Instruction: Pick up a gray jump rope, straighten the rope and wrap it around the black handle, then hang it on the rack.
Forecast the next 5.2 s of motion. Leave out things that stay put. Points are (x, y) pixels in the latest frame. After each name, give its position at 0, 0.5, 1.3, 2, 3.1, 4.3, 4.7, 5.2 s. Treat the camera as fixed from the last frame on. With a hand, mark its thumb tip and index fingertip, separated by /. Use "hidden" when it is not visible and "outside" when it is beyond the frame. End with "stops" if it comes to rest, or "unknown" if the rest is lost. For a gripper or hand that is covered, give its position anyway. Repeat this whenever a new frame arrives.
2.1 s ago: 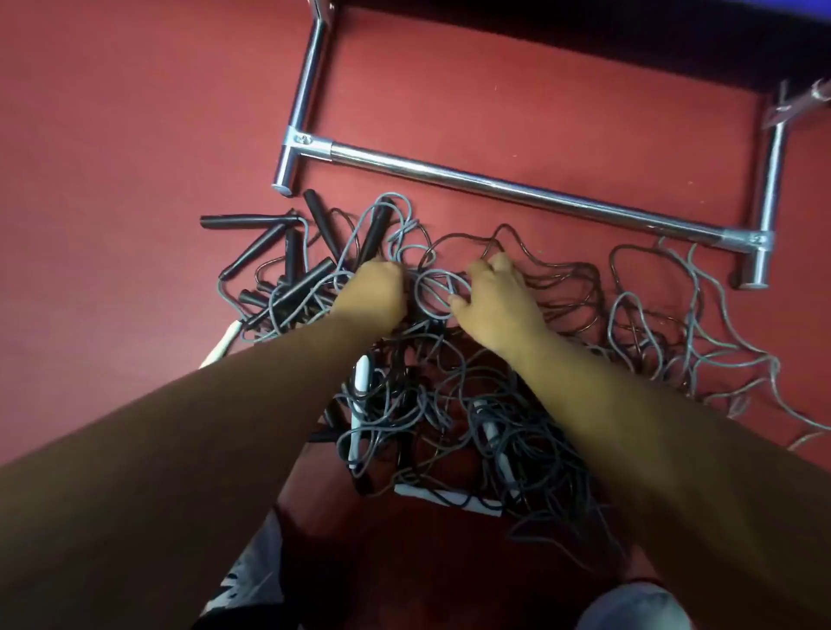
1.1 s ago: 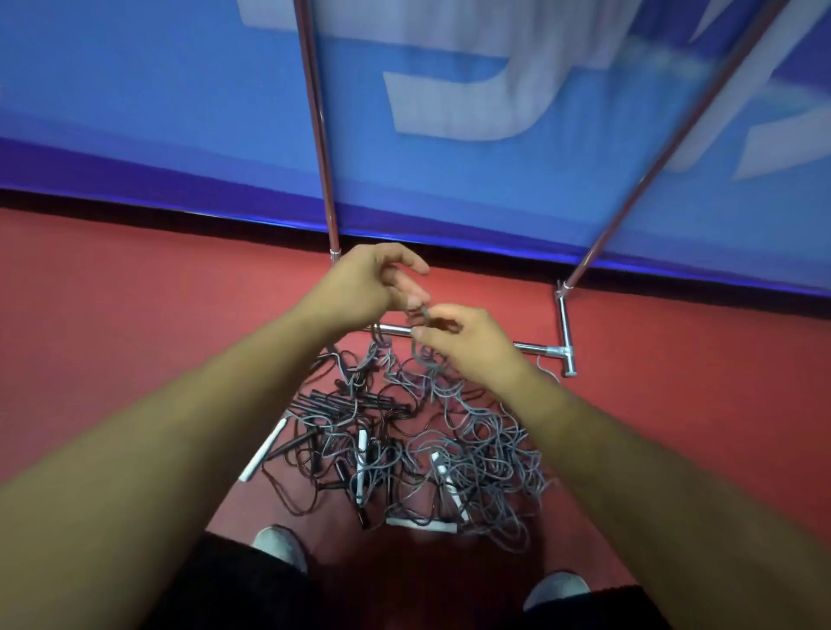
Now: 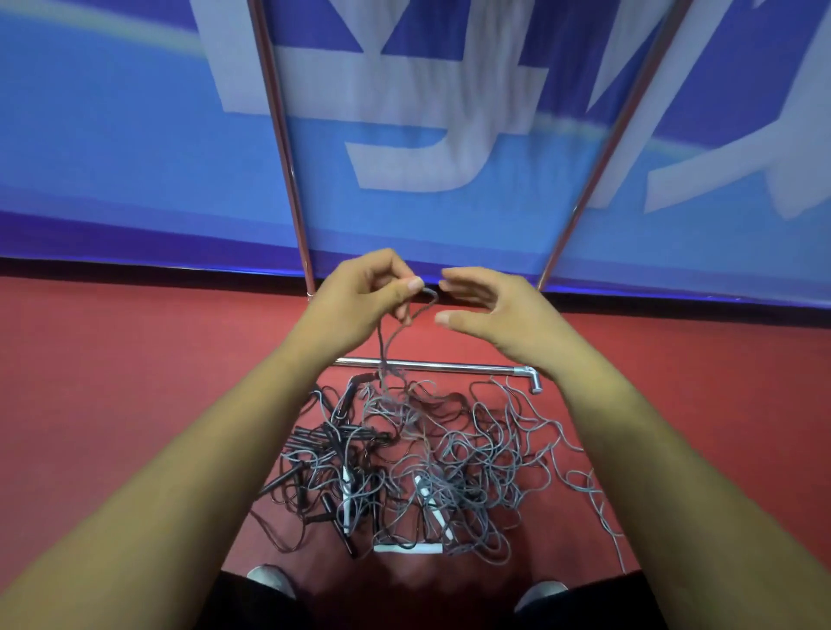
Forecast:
gray jump rope with black handles: (396, 325) (436, 280) (417, 318) (399, 253) (343, 269) (335, 280) (397, 294) (336, 283)
left hand: (415, 285)/(408, 293) (388, 335)/(381, 345) (398, 355)/(382, 343) (383, 269)/(399, 274) (338, 263)/(335, 270) (318, 274)/(320, 276) (403, 299)/(410, 307) (311, 282)/(307, 292)
right hand: (437, 325)/(441, 283) (509, 226)/(497, 239) (482, 252)/(475, 264) (479, 283)/(485, 305) (474, 360)/(478, 369) (483, 350)/(484, 359) (412, 311)/(420, 328) (487, 345)/(491, 354)

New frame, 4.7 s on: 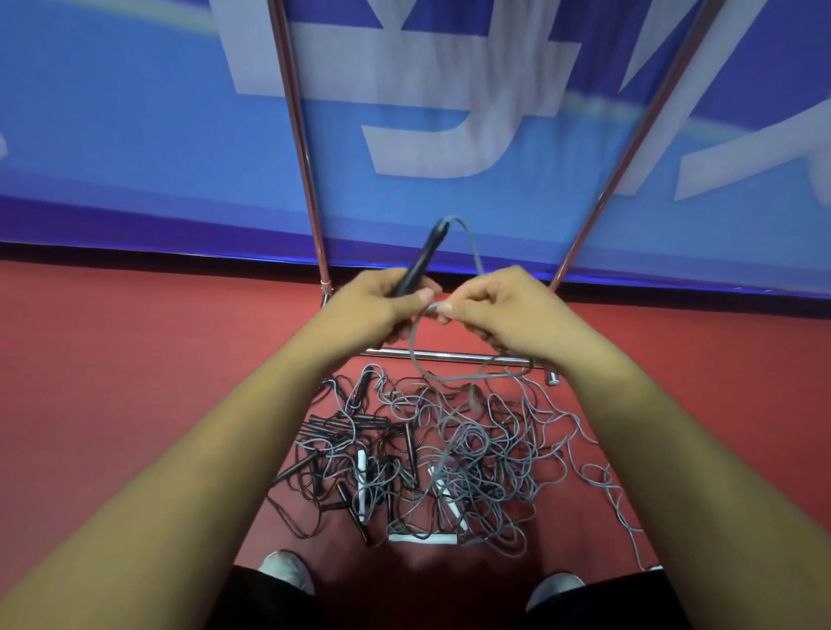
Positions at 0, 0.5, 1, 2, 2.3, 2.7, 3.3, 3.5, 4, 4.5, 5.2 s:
gray jump rope with black handles: (422, 288) (357, 275) (417, 287) (373, 275) (372, 282) (421, 278) (401, 303) (420, 305) (388, 279) (432, 293) (403, 288)
left hand: (428, 294)/(435, 302) (330, 274)/(327, 284) (413, 281)/(397, 292) (346, 232)/(340, 246) (373, 268)/(374, 272) (413, 266)/(397, 282) (418, 271)/(444, 286) (440, 298)/(446, 316) (378, 267)/(384, 293) (435, 285)/(424, 301) (402, 275)/(411, 264)
right hand: (438, 307)/(446, 325) (512, 341)/(516, 351) (461, 341)/(478, 349) (524, 379)/(537, 387) (485, 312)/(484, 321) (476, 339)/(498, 353) (452, 328)/(454, 342) (459, 310)/(470, 323) (513, 304)/(508, 312) (471, 336)/(470, 340) (459, 314)/(457, 314)

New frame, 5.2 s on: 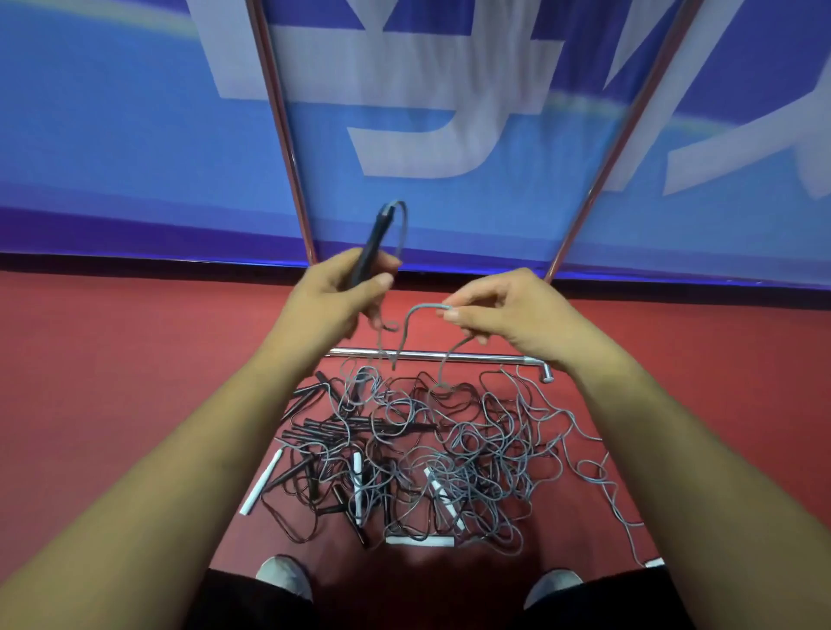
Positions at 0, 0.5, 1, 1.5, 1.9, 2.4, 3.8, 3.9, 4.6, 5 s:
gray jump rope with black handles: (387, 292) (374, 281) (416, 290) (396, 283) (352, 266) (427, 336) (468, 355) (467, 348) (464, 321) (361, 253)
left hand: (386, 279)/(395, 268) (369, 264)/(361, 271) (412, 284)/(426, 269) (391, 278)/(383, 287) (323, 245)/(331, 250) (423, 328)/(431, 336) (480, 384)/(491, 376) (478, 372)/(494, 368) (473, 359)/(484, 354) (375, 264)/(378, 260)
right hand: (444, 317)/(442, 317) (485, 370)/(478, 371) (455, 290)/(447, 314) (482, 366)/(471, 363) (499, 379)/(506, 392) (468, 279)/(467, 286) (486, 272)/(476, 288) (485, 266)/(474, 279) (497, 247)/(486, 265) (456, 312)/(448, 329)

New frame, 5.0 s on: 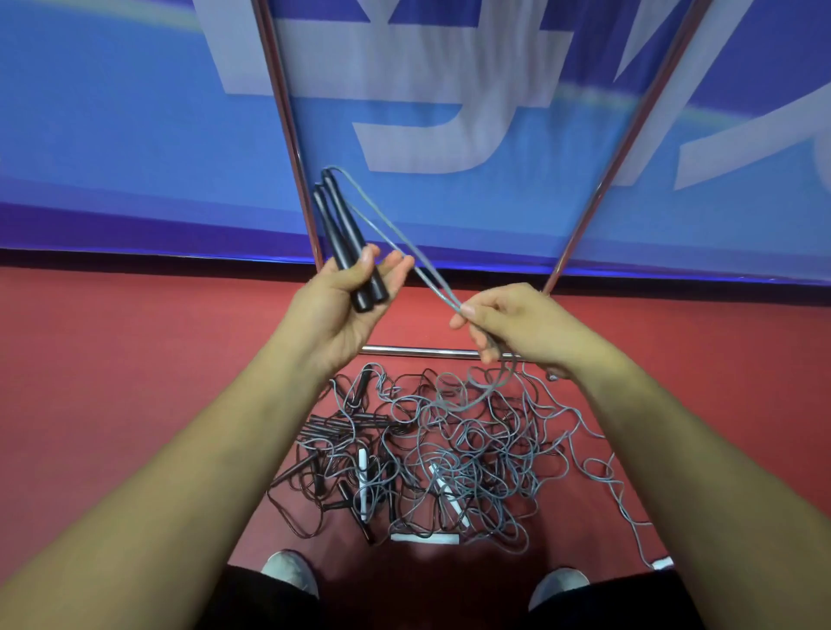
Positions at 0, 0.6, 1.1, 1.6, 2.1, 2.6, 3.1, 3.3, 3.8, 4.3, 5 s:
gray jump rope with black handles: (366, 249) (350, 266) (348, 264) (330, 265) (351, 282) (414, 310) (459, 377) (473, 373) (419, 256) (367, 253) (410, 302)
left hand: (380, 260)/(383, 257) (346, 245)/(370, 240) (350, 238)/(363, 225) (349, 246)/(339, 252) (364, 285)/(353, 282) (421, 327)/(409, 330) (443, 405)/(448, 395) (455, 403)/(479, 373) (409, 282)/(418, 278) (360, 260)/(357, 257) (392, 319)/(373, 292)
right hand: (462, 309)/(454, 327) (408, 336)/(403, 345) (398, 348)/(391, 357) (399, 341)/(393, 363) (441, 322)/(444, 337) (501, 285)/(519, 291) (494, 296)/(506, 293) (492, 295)/(508, 294) (495, 293)/(495, 301) (490, 321)/(487, 335) (458, 304)/(458, 323)

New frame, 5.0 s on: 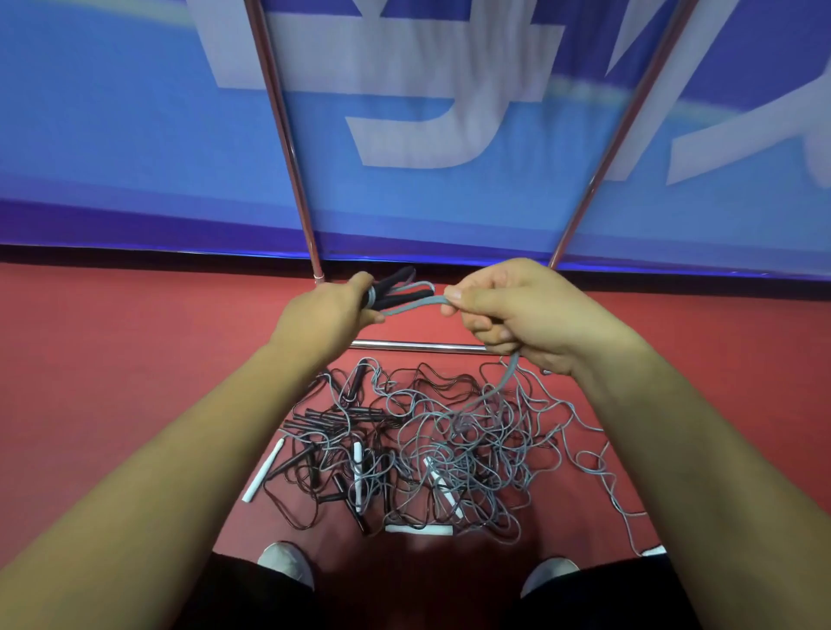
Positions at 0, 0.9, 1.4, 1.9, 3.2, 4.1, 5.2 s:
gray jump rope with black handles: (400, 295) (463, 320) (396, 260) (384, 251) (434, 328) (400, 241) (400, 254)
left hand: (383, 312)/(365, 286) (441, 330)/(434, 350) (381, 255)/(398, 261) (370, 246)/(384, 258) (437, 352)/(399, 345) (391, 247)/(404, 216) (395, 274)/(379, 273)
right hand: (445, 295)/(445, 315) (517, 262)/(521, 279) (494, 293)/(495, 298) (490, 299)/(503, 297) (461, 277)/(481, 294) (492, 276)/(495, 299) (530, 283)/(542, 288)

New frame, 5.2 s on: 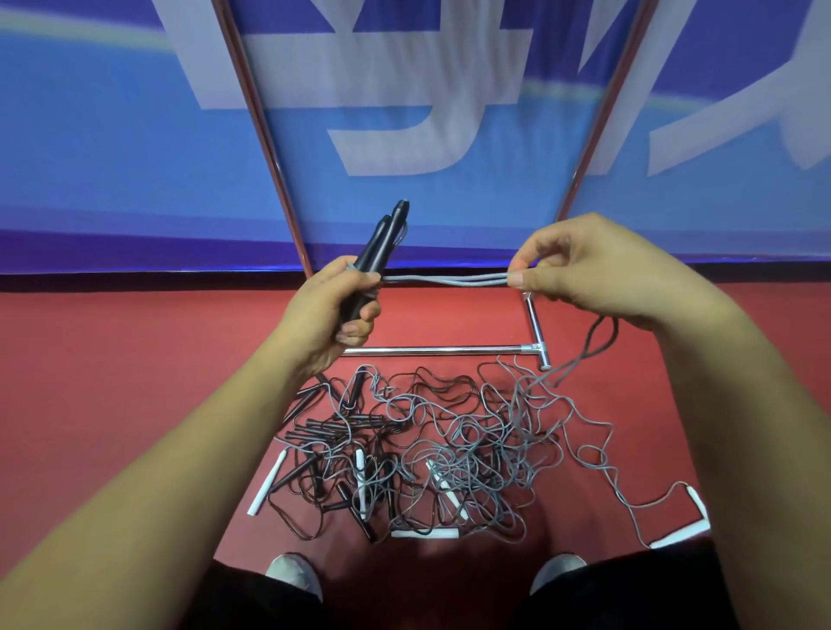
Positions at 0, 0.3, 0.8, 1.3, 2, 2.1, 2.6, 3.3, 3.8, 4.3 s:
gray jump rope with black handles: (379, 260) (378, 280) (428, 354) (401, 291) (373, 269) (374, 267) (383, 275) (436, 345) (428, 320) (373, 277)
left hand: (377, 280)/(361, 280) (381, 294)/(377, 292) (441, 385)/(409, 361) (400, 284)/(421, 305) (362, 251)/(388, 266) (364, 248)/(382, 262) (387, 276)/(382, 284) (451, 368)/(440, 365) (427, 319)/(438, 338) (366, 254)/(400, 259)
right hand: (506, 281)/(518, 285) (487, 315)/(502, 317) (470, 262)/(478, 266) (489, 272)/(501, 280) (476, 276)/(488, 297) (476, 278)/(495, 290) (469, 284)/(480, 300) (467, 284)/(483, 281) (463, 293)/(475, 320) (466, 280)/(474, 292)

